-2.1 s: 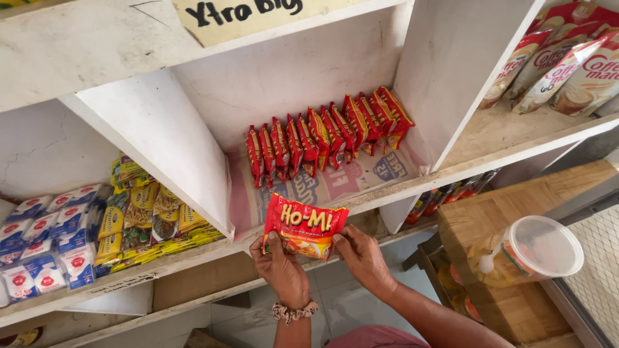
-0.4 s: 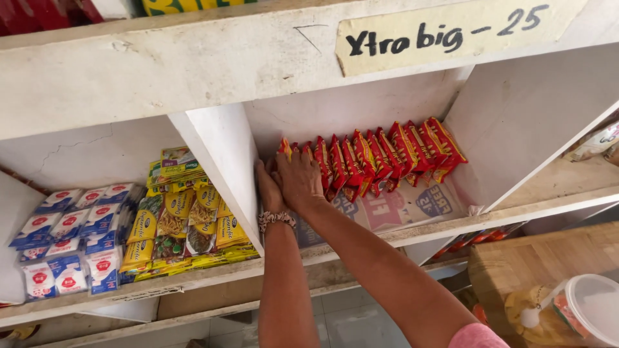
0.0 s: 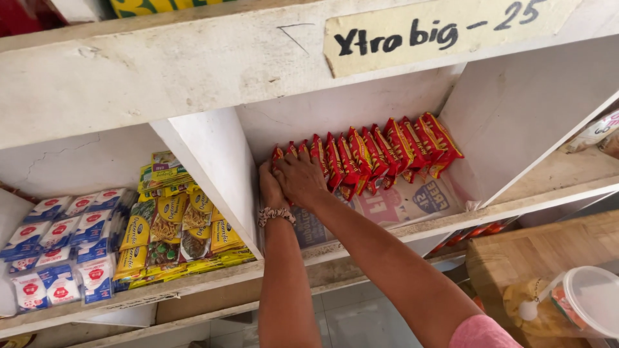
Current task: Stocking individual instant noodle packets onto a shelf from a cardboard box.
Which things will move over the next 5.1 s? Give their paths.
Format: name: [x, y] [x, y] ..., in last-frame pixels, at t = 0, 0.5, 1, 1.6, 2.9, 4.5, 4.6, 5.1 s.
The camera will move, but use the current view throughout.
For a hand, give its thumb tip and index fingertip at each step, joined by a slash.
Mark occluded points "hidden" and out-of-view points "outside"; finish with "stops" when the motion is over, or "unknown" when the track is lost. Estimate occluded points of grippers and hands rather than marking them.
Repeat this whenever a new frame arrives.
red Ho-Mi noodle packet: [278, 158] [282, 155] [287, 157] [282, 161] [279, 177] stops
red Ho-Mi noodle packet: hidden hidden hidden hidden hidden outside outside [351, 318]
left hand: [268, 158]/[282, 152] [272, 158]/[288, 154] [280, 151]/[284, 152] [271, 165]/[284, 161] outside outside outside [337, 300]/[357, 292]
right hand: [279, 173]/[279, 164] [288, 170]/[287, 163] [321, 211]/[314, 204] [333, 217]/[329, 212] [383, 216]/[377, 214] [330, 309]/[319, 296] [318, 330]/[303, 316] [385, 331]/[365, 294]

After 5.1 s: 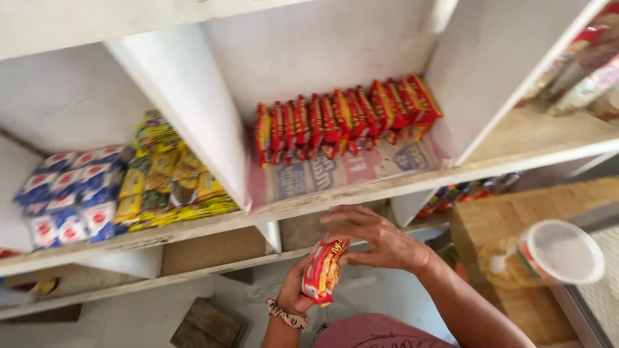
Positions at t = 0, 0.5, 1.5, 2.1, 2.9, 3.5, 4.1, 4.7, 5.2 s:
red Ho-Mi noodle packet: [325, 268] [347, 244] [346, 228] [349, 229] [325, 193] [304, 137] [260, 111] [260, 118] [252, 114]
left hand: [312, 251]/[332, 246] [313, 229]/[319, 219] [308, 243]/[311, 240] [356, 231]/[346, 218] [313, 194]/[306, 183] [285, 112]/[288, 105] [245, 88]/[248, 89] [261, 96]/[257, 104] [253, 115]/[246, 114]
right hand: [343, 266]/[326, 234] [353, 219]/[356, 218] [369, 220]/[366, 220] [360, 198]/[363, 205] [357, 199]/[356, 199] [331, 153]/[328, 151] [263, 138]/[265, 132] [262, 138]/[261, 124] [278, 145]/[274, 141]

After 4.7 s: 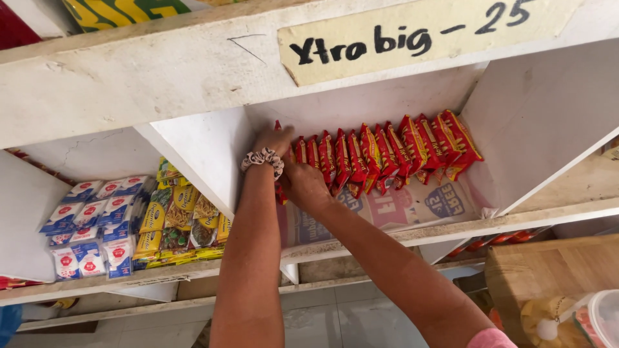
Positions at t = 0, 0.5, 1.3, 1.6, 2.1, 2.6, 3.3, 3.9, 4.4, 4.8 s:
red Ho-Mi noodle packet: [280, 150] [272, 144] [270, 155] [269, 154] [273, 176] [280, 173] [277, 182] [273, 184] [272, 177] [270, 176]
left hand: [283, 125]/[278, 132] [274, 145]/[267, 143] [286, 181]/[274, 165] [294, 189]/[279, 168] [291, 209]/[263, 186] [286, 198]/[275, 184] [267, 196]/[271, 190] [283, 201]/[265, 191] [283, 198]/[278, 201] [283, 198]/[267, 190]
right hand: [281, 176]/[282, 161] [298, 180]/[294, 175] [300, 175]/[292, 168] [278, 157]/[272, 142] [269, 159]/[280, 144] [271, 151]/[288, 145] [270, 165]/[279, 158] [271, 171]/[278, 166] [285, 174]/[271, 148] [276, 174]/[268, 164]

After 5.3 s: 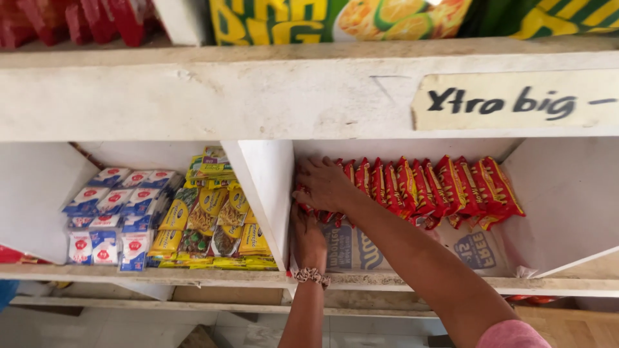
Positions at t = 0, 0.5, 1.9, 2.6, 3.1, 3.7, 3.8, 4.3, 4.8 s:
red Ho-Mi noodle packet: [303, 196] [303, 200] [304, 181] [310, 175] [313, 190] [312, 179] [311, 175] stops
left hand: [312, 217]/[295, 201] [309, 212]/[293, 200] [319, 214]/[299, 199] [338, 183]/[327, 162] [399, 209]/[396, 177] [312, 179]/[309, 172] [308, 175]/[304, 168] [314, 167]/[309, 158] [306, 206]/[299, 193]
right hand: [295, 197]/[304, 180] [304, 196]/[307, 191] [302, 203]/[299, 182] [380, 194]/[378, 174] [451, 215]/[438, 194] [425, 259]/[424, 247] [426, 257]/[425, 245] [421, 259]/[423, 249] [417, 258]/[420, 248]

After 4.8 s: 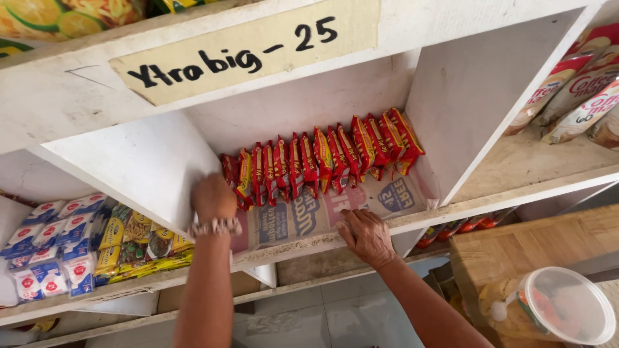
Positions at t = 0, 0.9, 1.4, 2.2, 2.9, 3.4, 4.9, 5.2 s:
red Ho-Mi noodle packet: [229, 174] [229, 174] [233, 188] [236, 183] [238, 191] stops
left hand: [244, 203]/[234, 193] [260, 230]/[243, 218] [251, 208]/[226, 193] [247, 211]/[239, 206] [258, 228]/[254, 215] unknown
right hand: [341, 224]/[344, 213] [308, 199]/[304, 190] [226, 162]/[235, 159] [235, 157]/[241, 157] [306, 221]/[304, 217] [312, 225]/[310, 220] unknown

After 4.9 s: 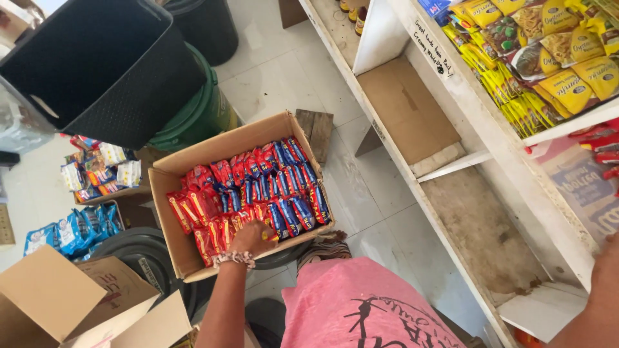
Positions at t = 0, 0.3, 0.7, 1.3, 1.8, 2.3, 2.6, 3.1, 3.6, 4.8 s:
red Ho-Mi noodle packet: [267, 228] [267, 218] [408, 165] [503, 242] [564, 284] [583, 286] [614, 312] outside outside outside
left hand: [273, 246]/[268, 235] [268, 201]/[268, 198] [387, 131]/[389, 131] [472, 237]/[481, 229] [570, 236]/[570, 251] [608, 245]/[597, 248] outside outside outside outside

